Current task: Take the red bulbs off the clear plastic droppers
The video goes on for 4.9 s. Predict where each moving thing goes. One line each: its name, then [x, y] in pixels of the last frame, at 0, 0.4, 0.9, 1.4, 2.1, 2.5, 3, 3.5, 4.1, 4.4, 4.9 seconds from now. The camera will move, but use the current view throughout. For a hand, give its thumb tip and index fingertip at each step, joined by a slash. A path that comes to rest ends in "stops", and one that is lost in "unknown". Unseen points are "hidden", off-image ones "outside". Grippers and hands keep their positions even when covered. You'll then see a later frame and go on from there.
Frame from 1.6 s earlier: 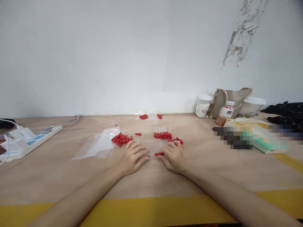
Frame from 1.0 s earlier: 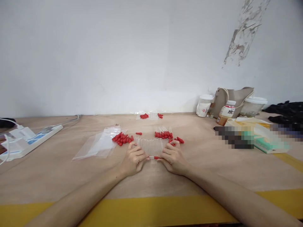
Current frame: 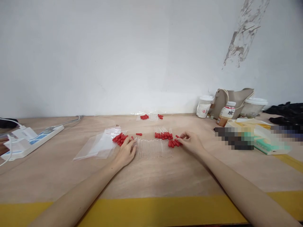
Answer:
red rubber bulb: hidden hidden hidden [171, 136] [171, 132] [160, 148] [156, 153] [169, 142] [183, 134] [181, 136] hidden
clear dropper tube: hidden hidden hidden hidden [165, 127] [149, 148] [148, 153] [137, 141] [136, 144] hidden hidden
left hand: [135, 145]/[138, 142] [137, 146]/[138, 144] [136, 145]/[137, 144] [136, 145]/[137, 145] [136, 145]/[137, 143] [143, 150]/[147, 143] [147, 152]/[147, 153] [133, 144]/[137, 142] [134, 145]/[137, 145] [142, 149]/[141, 144] [137, 157]/[140, 144]
right hand: [178, 138]/[181, 139] [176, 140]/[178, 141] [186, 132]/[185, 134] [177, 133]/[178, 135] [173, 130]/[173, 134] [165, 148]/[164, 149] [157, 153]/[157, 154] [171, 143]/[168, 143] [184, 135]/[185, 135] [179, 138]/[179, 137] [179, 134]/[178, 135]

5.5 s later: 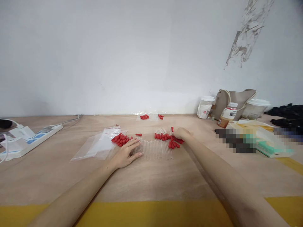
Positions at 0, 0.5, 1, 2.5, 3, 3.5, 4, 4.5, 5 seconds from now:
red rubber bulb: [173, 136] [170, 135] [161, 154] [175, 146] [179, 137] [180, 138] [179, 138] hidden hidden
clear dropper tube: hidden [165, 131] [153, 154] [144, 147] [136, 138] [140, 147] hidden hidden hidden
left hand: [140, 154]/[142, 143] [140, 151]/[141, 138] [149, 154]/[151, 153] [137, 149]/[140, 149] [133, 141]/[137, 136] [139, 147]/[141, 148] [147, 157]/[148, 147] [146, 155]/[151, 145] [142, 152]/[144, 149]
right hand: [173, 136]/[176, 138] [170, 137]/[170, 139] [161, 154]/[160, 153] [175, 148]/[172, 150] [181, 138]/[180, 138] [179, 140]/[179, 144] [178, 141]/[178, 144] [173, 132]/[176, 136] [169, 132]/[172, 134]

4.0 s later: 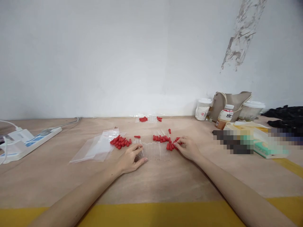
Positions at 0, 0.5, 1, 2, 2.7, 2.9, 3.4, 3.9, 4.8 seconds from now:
red rubber bulb: hidden hidden [169, 138] [159, 158] [159, 160] [159, 160] [182, 135] [179, 139] hidden
clear dropper tube: hidden hidden hidden [152, 158] [151, 160] [152, 160] [140, 143] [143, 150] hidden
left hand: [145, 159]/[146, 149] [145, 157]/[149, 147] [140, 154]/[142, 151] [148, 158]/[151, 156] [145, 159]/[148, 161] [144, 159]/[147, 161] [137, 147]/[143, 142] [142, 153]/[145, 152] [151, 162]/[149, 145]
right hand: [176, 143]/[176, 146] [171, 134]/[174, 138] [167, 134]/[170, 136] [156, 159]/[158, 157] [159, 161]/[164, 163] [161, 161]/[164, 164] [183, 136]/[183, 133] [177, 139]/[178, 141] [168, 136]/[169, 137]

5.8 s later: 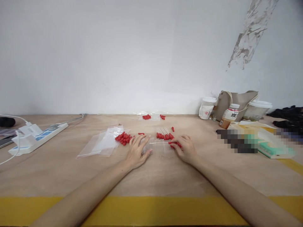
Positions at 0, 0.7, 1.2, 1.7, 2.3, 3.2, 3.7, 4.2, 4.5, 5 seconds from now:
red rubber bulb: [172, 143] [162, 154] [179, 136] [182, 137] [183, 137] hidden hidden hidden hidden hidden
clear dropper tube: [163, 143] [155, 153] [146, 140] [150, 141] hidden hidden hidden hidden hidden hidden
red rubber bulb: hidden hidden hidden hidden hidden [170, 130] [166, 146] [165, 150] [166, 151] [186, 131]
clear dropper tube: hidden hidden hidden hidden hidden [165, 125] [159, 146] [158, 149] [158, 150] [149, 137]
left hand: [150, 149]/[150, 138] [150, 152]/[152, 153] [140, 144]/[146, 140] [147, 147]/[153, 142] [150, 159]/[152, 143] [145, 151]/[146, 140] [156, 151]/[158, 146] [155, 149]/[156, 150] [155, 150]/[156, 150] [145, 142]/[150, 136]
right hand: [174, 143]/[172, 143] [162, 154]/[164, 155] [181, 139]/[177, 137] [181, 139]/[183, 140] [183, 135]/[183, 137] [171, 130]/[172, 134] [170, 148]/[170, 149] [165, 149]/[165, 149] [165, 150]/[167, 152] [186, 134]/[183, 130]

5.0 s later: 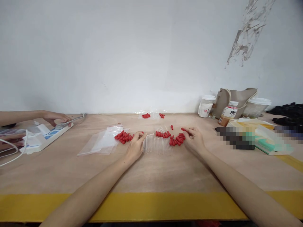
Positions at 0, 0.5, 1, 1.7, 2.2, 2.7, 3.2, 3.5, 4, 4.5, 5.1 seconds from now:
red rubber bulb: [184, 129] [181, 134] [180, 136] hidden hidden hidden hidden hidden hidden hidden hidden
clear dropper tube: [148, 135] [151, 141] hidden hidden hidden hidden hidden hidden hidden hidden hidden
red rubber bulb: hidden hidden hidden [169, 133] [169, 132] [165, 150] [166, 150] [166, 151] [182, 132] [182, 134] hidden
clear dropper tube: hidden hidden hidden hidden [164, 128] [158, 151] [158, 150] [158, 151] [151, 137] [150, 141] hidden
left hand: [143, 140]/[149, 134] [148, 144]/[153, 142] [153, 158]/[153, 142] [160, 156]/[154, 133] [156, 149]/[149, 132] [156, 151]/[158, 149] [154, 150]/[156, 150] [154, 150]/[156, 150] [147, 142]/[151, 138] [149, 141]/[150, 139] [158, 151]/[154, 144]
right hand: [184, 132]/[182, 128] [182, 135]/[182, 136] [182, 134]/[182, 135] [168, 134]/[171, 136] [169, 132]/[171, 134] [163, 152]/[165, 150] [165, 151]/[167, 152] [167, 151]/[167, 152] [182, 134]/[179, 132] [183, 133]/[185, 134] [184, 134]/[186, 134]

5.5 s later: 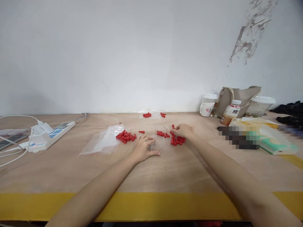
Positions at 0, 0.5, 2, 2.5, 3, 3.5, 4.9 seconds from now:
red rubber bulb: [172, 133] [171, 126] [185, 131] [182, 133] [183, 135] hidden hidden
clear dropper tube: [167, 129] [165, 121] [151, 134] [155, 142] hidden hidden hidden
red rubber bulb: hidden hidden hidden [167, 136] [167, 136] [167, 136] [159, 149]
left hand: [160, 156]/[156, 142] [149, 141]/[149, 135] [147, 139]/[151, 134] [157, 147]/[156, 141] [154, 148]/[155, 143] [144, 147]/[146, 144] [147, 148]/[148, 149]
right hand: [173, 130]/[177, 134] [171, 125]/[173, 129] [187, 132]/[183, 130] [184, 134]/[185, 132] [184, 134]/[185, 133] [179, 130]/[179, 132] [161, 149]/[159, 148]

